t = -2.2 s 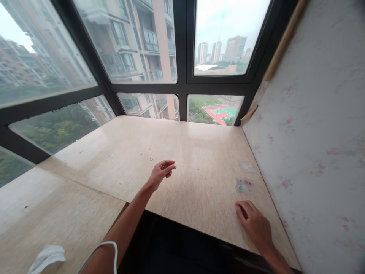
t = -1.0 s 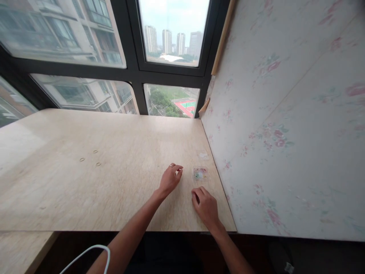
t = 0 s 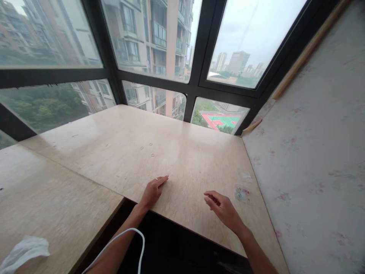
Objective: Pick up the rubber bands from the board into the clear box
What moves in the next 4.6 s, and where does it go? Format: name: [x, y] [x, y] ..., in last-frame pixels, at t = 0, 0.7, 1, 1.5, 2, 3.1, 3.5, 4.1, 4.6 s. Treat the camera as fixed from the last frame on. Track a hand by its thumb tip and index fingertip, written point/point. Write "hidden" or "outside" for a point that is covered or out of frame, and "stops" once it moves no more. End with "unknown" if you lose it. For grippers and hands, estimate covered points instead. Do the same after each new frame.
small rubber band: [153, 155] [153, 155] [154, 156] [169, 162] [208, 171] [249, 200] stops
left hand: [165, 182]/[170, 177] [159, 186]/[165, 184] [159, 186]/[164, 186] [158, 186]/[165, 184] [161, 180]/[162, 184] [164, 176]/[163, 181] [144, 156]/[144, 156] [141, 149]/[141, 149] [146, 148]/[145, 149]
right hand: [207, 197]/[204, 196] [152, 158]/[150, 156] [153, 158]/[155, 158] [166, 164]/[168, 161] [208, 171]/[207, 172] [253, 203]/[251, 203] [234, 211]/[233, 211] [230, 214]/[229, 212] [231, 212]/[229, 211]

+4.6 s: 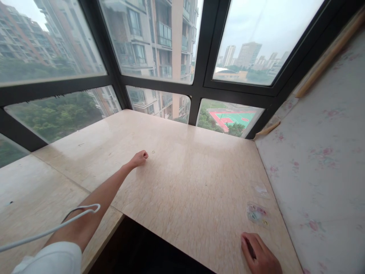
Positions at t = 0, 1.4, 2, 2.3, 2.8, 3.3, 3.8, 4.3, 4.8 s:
small rubber band: [147, 156] [270, 216] hidden hidden hidden hidden hidden hidden hidden
small rubber band: [153, 152] [153, 152] [153, 152] [153, 152] [153, 152] [154, 153] [159, 163] [196, 177] [250, 214]
left hand: [148, 157]/[147, 158] [269, 214]/[274, 217] [193, 184]/[194, 185] [170, 183]/[172, 184] [166, 185]/[172, 180] [166, 183]/[172, 179] [167, 181]/[171, 178] [168, 182]/[171, 179] [169, 184]/[171, 181]
right hand: [244, 242]/[241, 238] [247, 238]/[243, 238] [242, 235]/[239, 237] [198, 204]/[196, 202] [154, 156]/[151, 152] [154, 157]/[154, 153] [159, 164]/[159, 163] [198, 176]/[199, 179] [249, 212]/[248, 213]

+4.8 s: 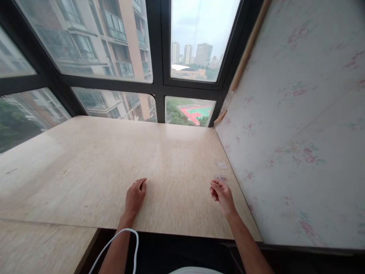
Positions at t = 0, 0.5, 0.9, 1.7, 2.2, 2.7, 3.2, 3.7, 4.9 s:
clear lid with white label: [222, 164] [222, 164] [222, 164] [219, 163] [216, 168] [223, 171] [225, 178] [226, 182] [221, 180]
small rubber band: [213, 183] [229, 183] [228, 186] hidden hidden hidden hidden hidden hidden
left hand: [144, 183]/[147, 180] [145, 183]/[146, 180] [146, 183]/[147, 180] [146, 182]/[146, 179] [188, 180]/[187, 172] [226, 185]/[211, 165] [223, 193]/[215, 168] [225, 195]/[222, 172] [220, 187]/[217, 173]
right hand: [211, 182]/[212, 184] [229, 183]/[229, 184] [231, 190]/[229, 188] [215, 156]/[217, 154] [226, 159]/[212, 158] [233, 173]/[228, 159] [235, 188]/[238, 166] [233, 193]/[236, 174] [226, 186]/[226, 173]

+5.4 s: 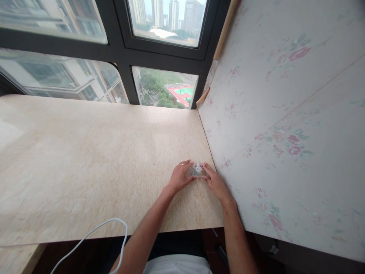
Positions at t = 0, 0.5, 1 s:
left hand: [196, 178]/[195, 164] [196, 177]/[195, 164] [192, 181]/[187, 162]

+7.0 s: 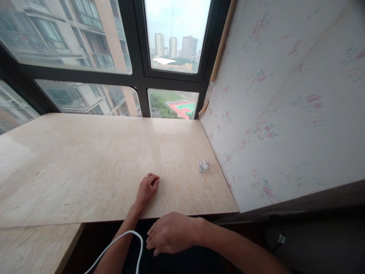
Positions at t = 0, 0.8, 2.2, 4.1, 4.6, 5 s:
clear plastic box: [204, 167] [203, 168] [151, 184] [162, 188] [156, 190] [110, 187]
clear lid with white label: [204, 164] [204, 165] [147, 182] [164, 188] [155, 192] [192, 173]
bunch of colorful rubber bands: [204, 168] [203, 169] [154, 183] [165, 186] [161, 188] [114, 184]
left hand: [157, 180]/[160, 180] [157, 180]/[159, 180] [155, 193]/[144, 176] [161, 191]/[160, 177] [154, 193]/[155, 176] [96, 186]/[112, 174]
right hand: [159, 249]/[154, 244] [204, 174]/[201, 158] [160, 192]/[151, 168] unknown

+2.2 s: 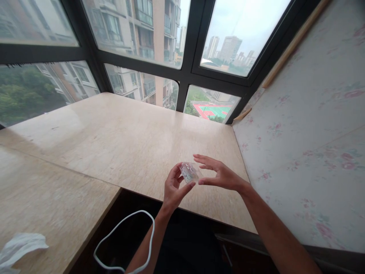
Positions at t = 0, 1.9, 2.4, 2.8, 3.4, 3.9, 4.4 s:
clear plastic box: [190, 174] [198, 180] [193, 180] [153, 164] [121, 146] [121, 141] [198, 164]
clear lid with white label: [192, 170] [204, 181] [203, 182] [229, 176] [232, 188] [236, 184] [254, 170]
bunch of colorful rubber bands: [190, 174] [196, 180] [193, 180] [153, 163] [129, 149] [134, 149] [134, 149]
left hand: [193, 183]/[183, 164] [197, 183]/[195, 169] [191, 183]/[191, 167] [143, 159]/[154, 154] [129, 142]/[121, 142] [130, 136]/[123, 134] [198, 168]/[192, 153]

